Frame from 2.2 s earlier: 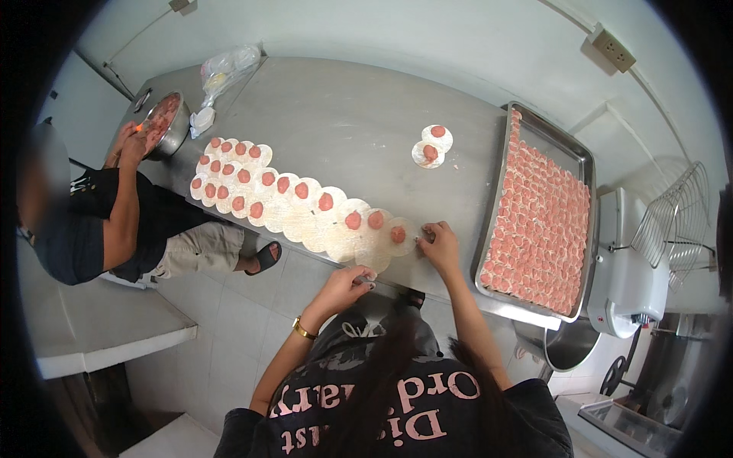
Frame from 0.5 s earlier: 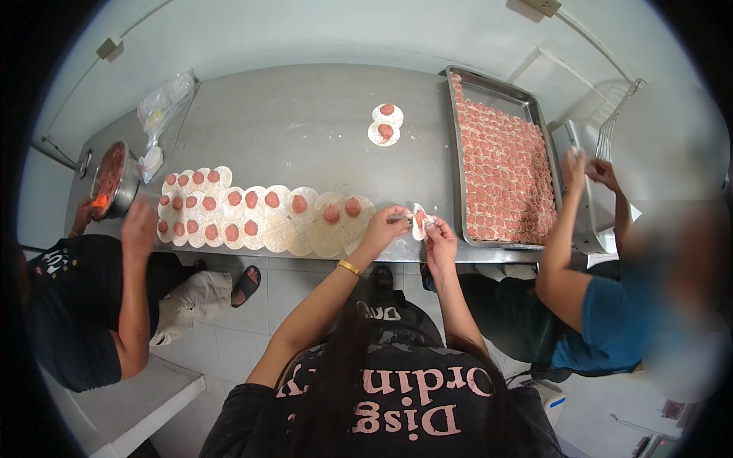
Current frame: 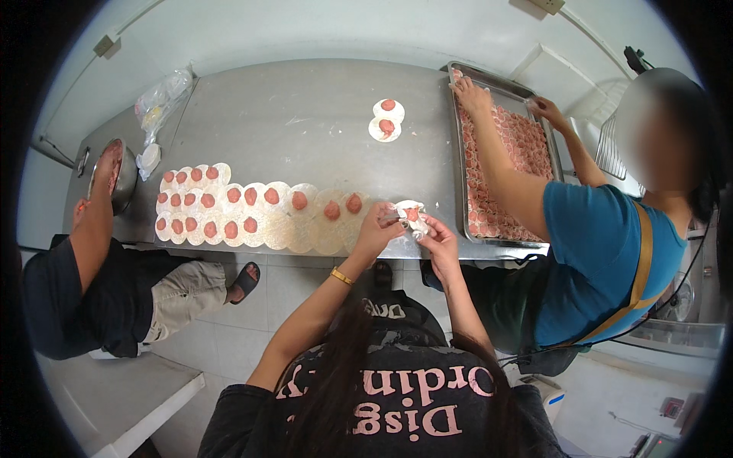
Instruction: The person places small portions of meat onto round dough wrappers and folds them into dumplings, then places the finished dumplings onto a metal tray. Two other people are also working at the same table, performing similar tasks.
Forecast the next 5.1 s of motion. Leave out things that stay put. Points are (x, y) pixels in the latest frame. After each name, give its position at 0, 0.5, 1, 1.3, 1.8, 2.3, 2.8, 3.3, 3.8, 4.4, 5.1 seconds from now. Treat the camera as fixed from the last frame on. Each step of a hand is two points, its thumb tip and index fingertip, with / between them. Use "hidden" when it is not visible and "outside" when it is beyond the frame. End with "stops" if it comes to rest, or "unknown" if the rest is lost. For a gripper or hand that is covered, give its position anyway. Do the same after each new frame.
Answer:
round dough wrapper with meat filling: (412, 216) (412, 228) (408, 243) (408, 245) (411, 242) (411, 244) (412, 241) (407, 242) (492, 105) (471, 102) (472, 101)
left hand: (402, 225)/(397, 208) (403, 236)/(401, 229) (404, 251)/(399, 235) (403, 253)/(401, 238) (406, 250)/(399, 238) (408, 251)/(402, 238) (409, 248)/(402, 238) (403, 245)/(398, 239) (294, 276)/(290, 272) (301, 311)/(298, 309) (312, 326)/(309, 323)
right hand: (418, 235)/(421, 215) (421, 239)/(421, 226) (418, 250)/(418, 234) (417, 249)/(415, 235) (420, 244)/(416, 229) (418, 243)/(413, 232) (420, 247)/(415, 228) (415, 246)/(410, 230) (492, 109)/(492, 101) (473, 103)/(469, 99) (476, 102)/(469, 100)

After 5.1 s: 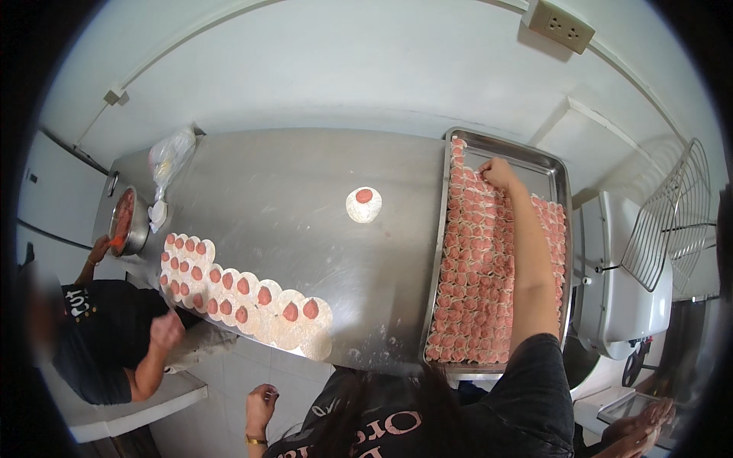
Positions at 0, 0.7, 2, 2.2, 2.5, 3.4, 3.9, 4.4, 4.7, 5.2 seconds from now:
round dough wrapper with meat filling: (310, 309) (310, 309) (368, 318) (372, 327) (372, 331) (367, 337) stops
left hand: (276, 396)/(274, 392) (274, 387)/(271, 381) (359, 310)/(360, 304) (363, 320)/(367, 313) (367, 328)/(374, 316) (362, 335)/(361, 327) (367, 340)/(363, 328) stops
right hand: (486, 176)/(479, 173) (389, 255)/(382, 245) (391, 324)/(396, 322) (397, 324)/(398, 319) (384, 334)/(388, 322) (377, 342)/(380, 326) (384, 338)/(382, 326) (381, 337)/(376, 324) stops

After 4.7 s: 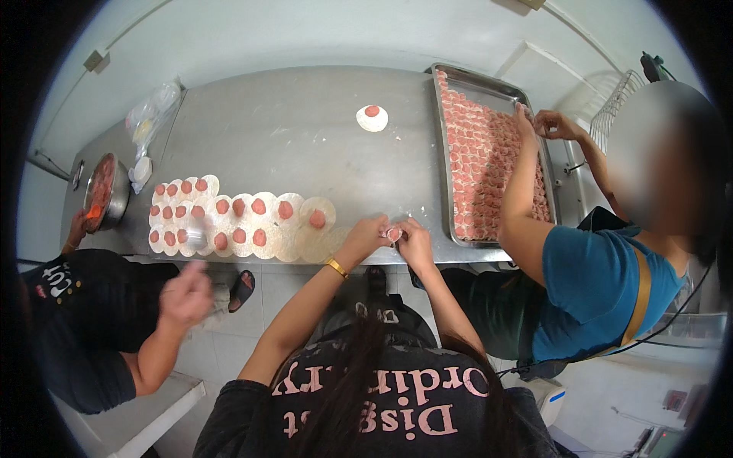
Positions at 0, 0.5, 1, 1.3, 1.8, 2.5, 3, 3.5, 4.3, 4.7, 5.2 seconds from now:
round dough wrapper with meat filling: (394, 234) (391, 231) (401, 232) (401, 232) (401, 232) (403, 234) (463, 146) (479, 99) (473, 108) (473, 108) hidden
left hand: (392, 243)/(385, 228) (391, 241)/(383, 230) (398, 240)/(391, 229) (396, 242)/(390, 232) (397, 238)/(392, 228) (281, 281)/(276, 279) (279, 304)/(278, 304) (289, 338)/(282, 338) (300, 334)/(292, 332) (302, 339)/(293, 338) (302, 345)/(294, 343)
right hand: (402, 236)/(397, 225) (400, 236)/(395, 223) (405, 236)/(402, 223) (407, 239)/(404, 222) (407, 240)/(402, 220) (408, 241)/(397, 227) (462, 151)/(466, 139) (479, 103)/(480, 94) (476, 109)/(470, 105) (475, 108)/(469, 104) (469, 99)/(468, 87)

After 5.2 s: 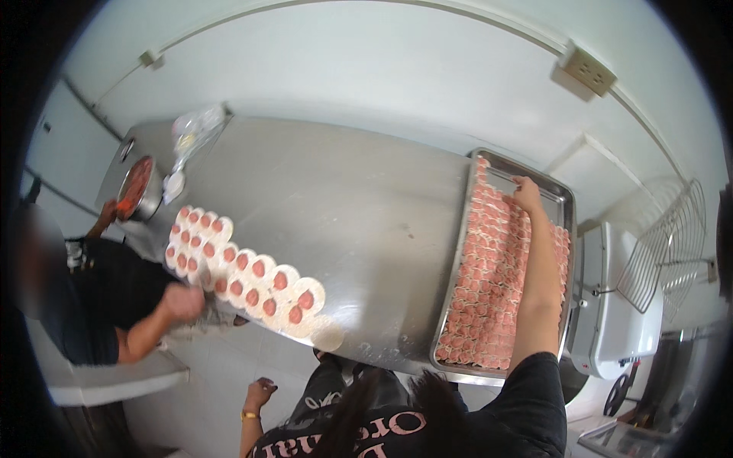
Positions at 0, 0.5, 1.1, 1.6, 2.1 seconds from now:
pair of overlapping dough wrappers with meat: (212, 224) (212, 224) (222, 221) (375, 228) (411, 264)
left hand: (277, 388)/(271, 383) (270, 384)/(266, 383) (269, 422)/(271, 423) (265, 380)/(262, 377) (274, 364)/(271, 361)
right hand: (510, 193)/(513, 177) (306, 203)/(291, 191) (251, 216)/(238, 210) (403, 241)/(391, 220) (427, 260)/(426, 239)

